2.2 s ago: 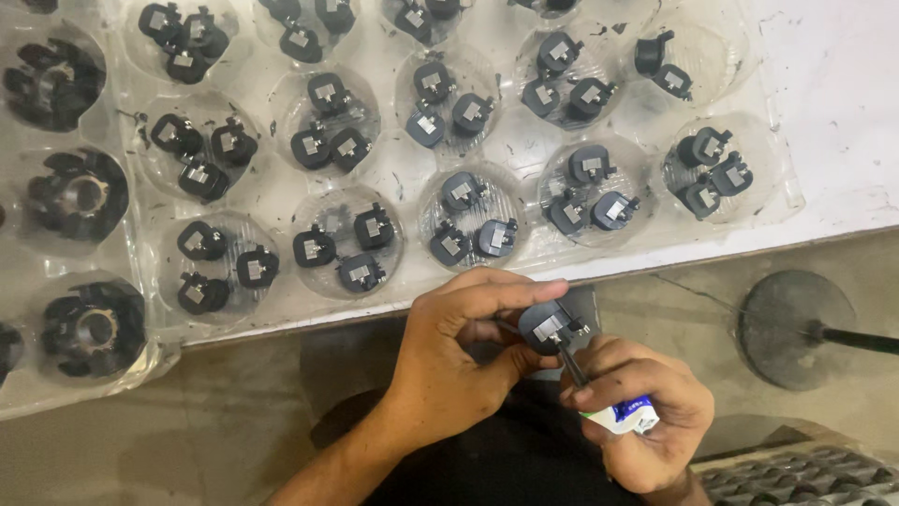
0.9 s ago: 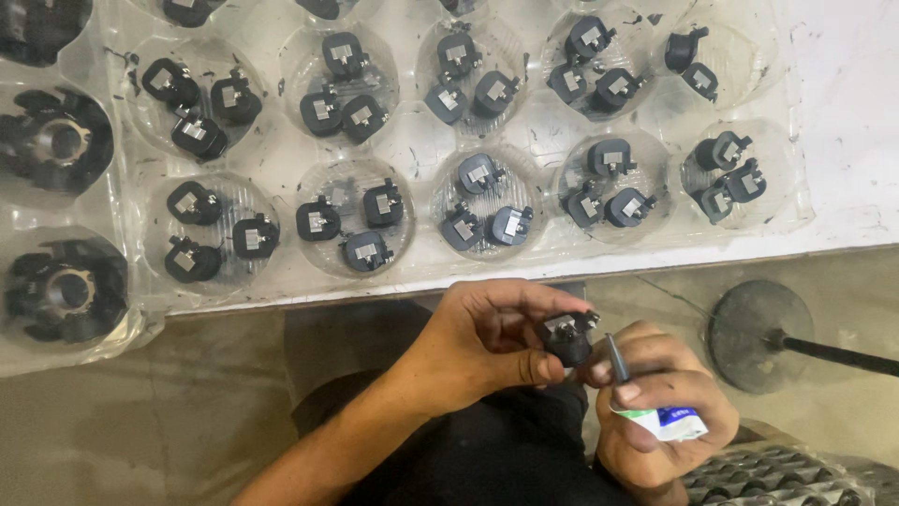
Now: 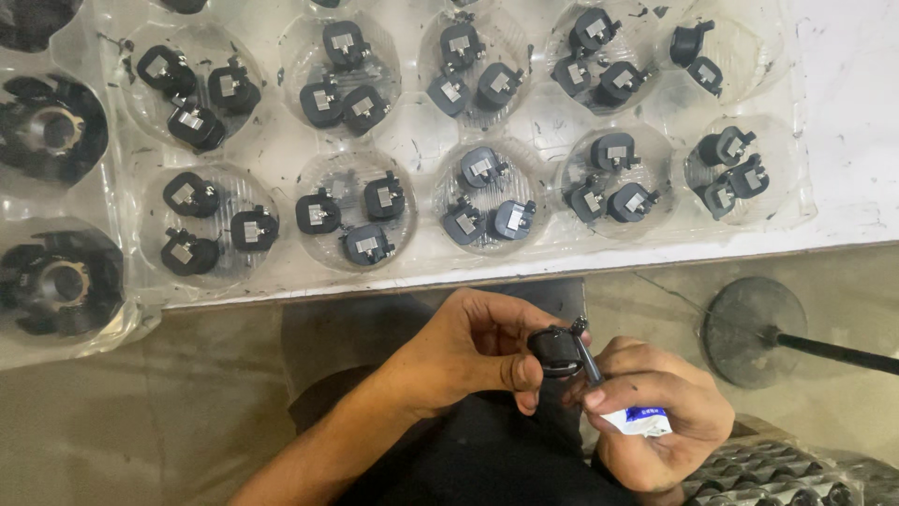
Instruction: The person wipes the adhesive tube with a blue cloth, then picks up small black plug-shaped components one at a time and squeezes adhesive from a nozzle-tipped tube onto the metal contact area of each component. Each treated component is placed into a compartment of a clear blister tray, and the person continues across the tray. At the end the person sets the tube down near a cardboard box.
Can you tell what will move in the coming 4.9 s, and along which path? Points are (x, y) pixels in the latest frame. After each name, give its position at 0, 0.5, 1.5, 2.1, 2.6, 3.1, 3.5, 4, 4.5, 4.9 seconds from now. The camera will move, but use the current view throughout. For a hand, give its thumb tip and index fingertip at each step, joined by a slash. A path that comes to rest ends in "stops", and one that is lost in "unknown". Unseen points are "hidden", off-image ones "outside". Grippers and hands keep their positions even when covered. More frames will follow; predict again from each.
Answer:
adhesive tube with nozzle: (629, 416) (692, 403) (673, 378) (667, 364) (648, 356) (638, 406) (621, 398) (621, 403) (620, 401) (650, 409)
black plug-shaped component: (556, 350) (572, 287) (738, 55) stops
black plug-shaped component: (687, 44) (687, 44) hidden hidden (616, 192) (550, 306) (550, 319) (546, 317) (542, 315) (553, 343)
left hand: (535, 370)/(570, 341) (574, 315)/(579, 249) (653, 34)/(669, 4) (648, 36)/(684, 0) (599, 231)/(624, 154) (537, 329)/(557, 270) (540, 340)/(563, 278) (542, 347)/(564, 278) (547, 353)/(560, 284) (533, 363)/(564, 324)
right hand: (596, 402)/(599, 391) (664, 394)/(656, 381) (645, 371)/(654, 356) (656, 364)/(652, 340) (621, 355)/(640, 335) (606, 393)/(612, 390) (592, 388)/(595, 386) (590, 391)/(594, 387) (586, 388)/(591, 389) (611, 390)/(619, 388)

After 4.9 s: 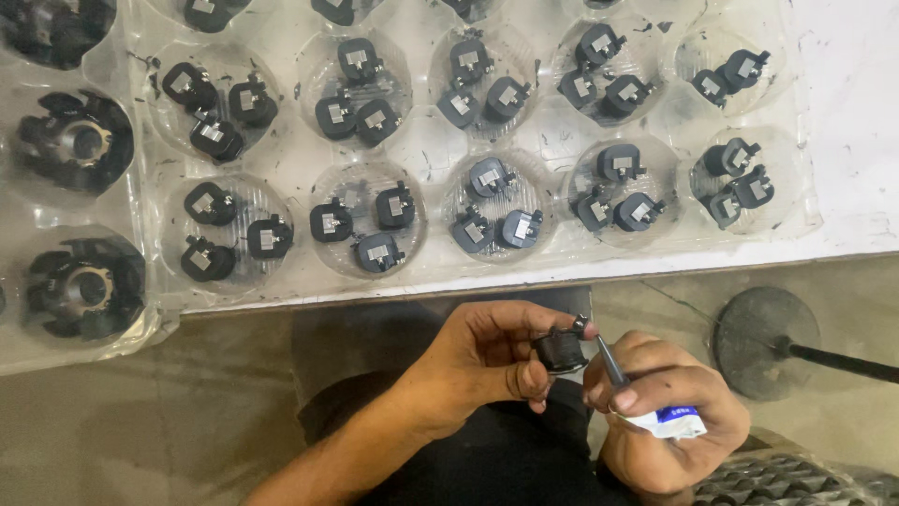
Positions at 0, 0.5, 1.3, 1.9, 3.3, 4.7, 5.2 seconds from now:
adhesive tube with nozzle: (657, 417) (637, 416) (726, 393) (696, 387) (665, 416) (636, 403) (632, 403)
black plug-shaped component: (560, 350) (558, 357) (596, 241) (693, 31) (709, 33) stops
black plug-shaped component: (709, 86) (709, 86) (709, 86) (709, 86) (556, 306) (565, 319) (559, 316)
left hand: (540, 370)/(571, 331) (545, 377)/(579, 340) (586, 280)/(590, 204) (662, 37)/(671, 11) (560, 336)/(564, 287) (552, 351)/(569, 286) (551, 348)/(564, 282)
right hand: (618, 398)/(625, 396) (601, 396)/(607, 395) (713, 392)/(700, 376) (686, 393)/(678, 363) (653, 409)/(637, 388) (614, 397)/(607, 385) (607, 395)/(601, 386)

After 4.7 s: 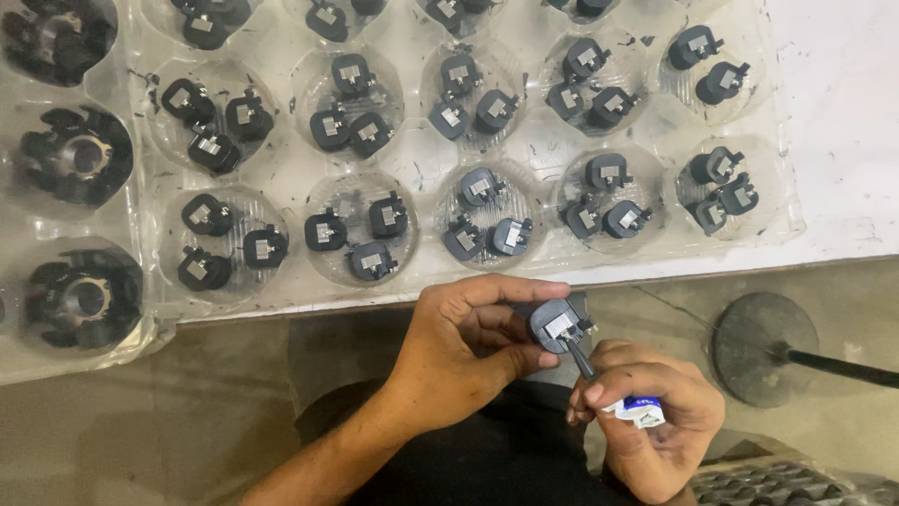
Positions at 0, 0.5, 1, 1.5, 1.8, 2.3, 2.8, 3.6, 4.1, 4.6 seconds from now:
adhesive tube with nozzle: (627, 408) (622, 408) (619, 411) (638, 407) (627, 409) (620, 415) (715, 402) (665, 378) (642, 370) (664, 379)
black plug-shaped component: (556, 325) (550, 322) (548, 325) (559, 346) (556, 351) (550, 352) (586, 148) (687, 91) stops
left hand: (544, 357)/(559, 292) (543, 354)/(555, 288) (547, 354)/(553, 296) (544, 369)/(566, 332) (542, 368)/(564, 337) (529, 352)/(565, 342) (583, 198)/(580, 118) unknown
right hand: (605, 402)/(598, 390) (598, 400)/(592, 391) (596, 408)/(587, 396) (614, 403)/(609, 393) (602, 405)/(599, 391) (599, 410)/(590, 397) (689, 399)/(691, 386) (653, 375)/(653, 357) (635, 365)/(627, 350) (653, 378)/(648, 359)

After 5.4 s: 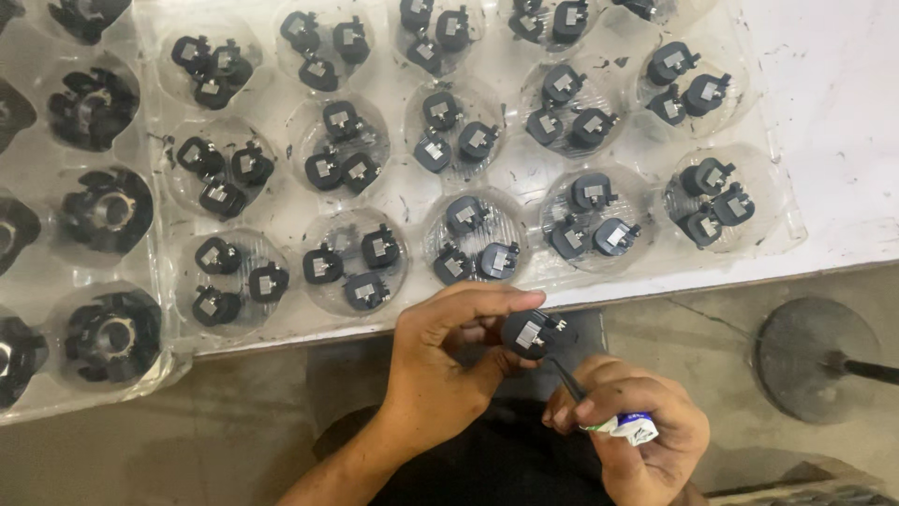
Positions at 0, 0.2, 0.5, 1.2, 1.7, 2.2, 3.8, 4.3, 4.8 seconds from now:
adhesive tube with nozzle: (622, 426) (612, 412) (621, 417) (619, 431) (640, 424) (625, 423) (648, 390) (631, 383) (649, 392)
black plug-shaped component: (528, 333) (528, 337) (536, 348) (535, 341) (548, 371) (542, 369) hidden (676, 11) (676, 11)
left hand: (514, 355)/(535, 300) (520, 363)/(539, 306) (527, 371)/(547, 318) (534, 377)/(542, 317) (535, 391)/(561, 344) (526, 379)/(566, 351) unknown
right hand: (606, 424)/(591, 407) (597, 418)/(583, 398) (600, 425)/(588, 410) (592, 430)/(587, 422) (615, 422)/(607, 413) (601, 418)/(594, 416) (640, 389)/(626, 376) (624, 383)/(610, 369) (642, 392)/(628, 369)

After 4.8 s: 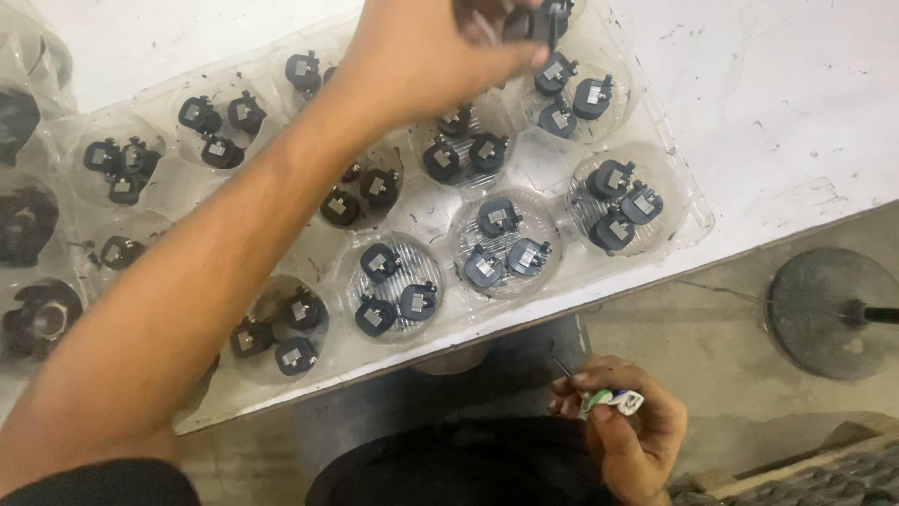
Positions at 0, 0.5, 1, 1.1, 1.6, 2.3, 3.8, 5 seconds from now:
adhesive tube with nozzle: (610, 401) (581, 368) (555, 340) (533, 336) (530, 388) (512, 439) (503, 470) (515, 473)
black plug-shaped component: (534, 25) (367, 374) (389, 403) (389, 400) (397, 385) (399, 395) (427, 390) (446, 421)
left hand: (523, 82)/(510, 38) (379, 406)/(338, 351) (403, 430)/(356, 383) (404, 427)/(359, 380) (434, 403)/(401, 364) (423, 414)/(391, 363) (434, 421)/(422, 355) (426, 446)/(470, 395)
right hand: (602, 402)/(586, 379) (577, 374)/(593, 340) (551, 350)/(585, 315) (539, 353)/(566, 319) (546, 420)/(549, 367) (501, 445)/(508, 419) (475, 465)/(484, 456) (487, 459)/(486, 463)

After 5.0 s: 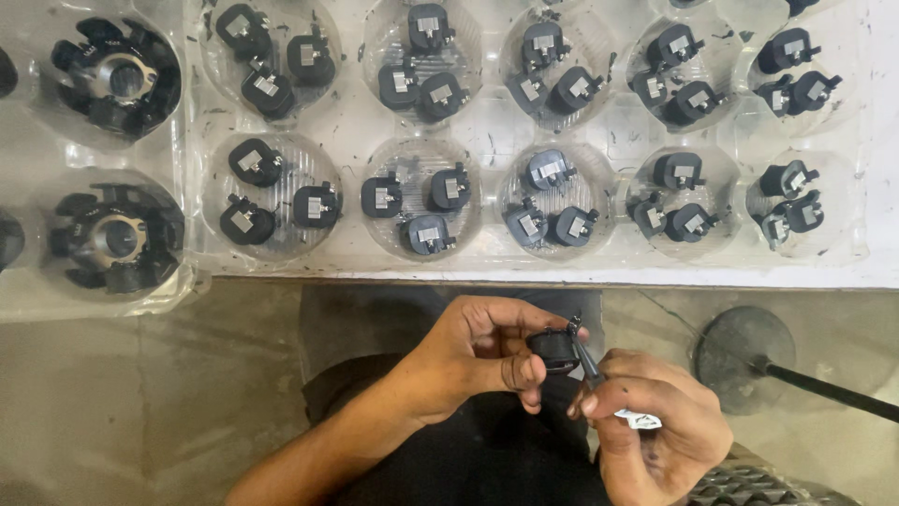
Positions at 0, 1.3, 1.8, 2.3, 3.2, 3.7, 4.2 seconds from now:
adhesive tube with nozzle: (632, 416) (677, 388) (678, 372) (678, 376) (664, 411) (664, 413) (662, 418)
black plug-shaped component: outside outside outside outside (603, 328) (594, 330) (590, 329)
left hand: (542, 368)/(571, 334) outside outside outside (571, 346)/(609, 288) (570, 357)/(601, 301) (576, 360)/(600, 299)
right hand: (599, 396)/(596, 399) (657, 385)/(652, 377) (663, 370)/(665, 353) (662, 374)/(672, 354) (644, 407)/(621, 397) (638, 413)/(624, 411) (636, 416)/(625, 416)

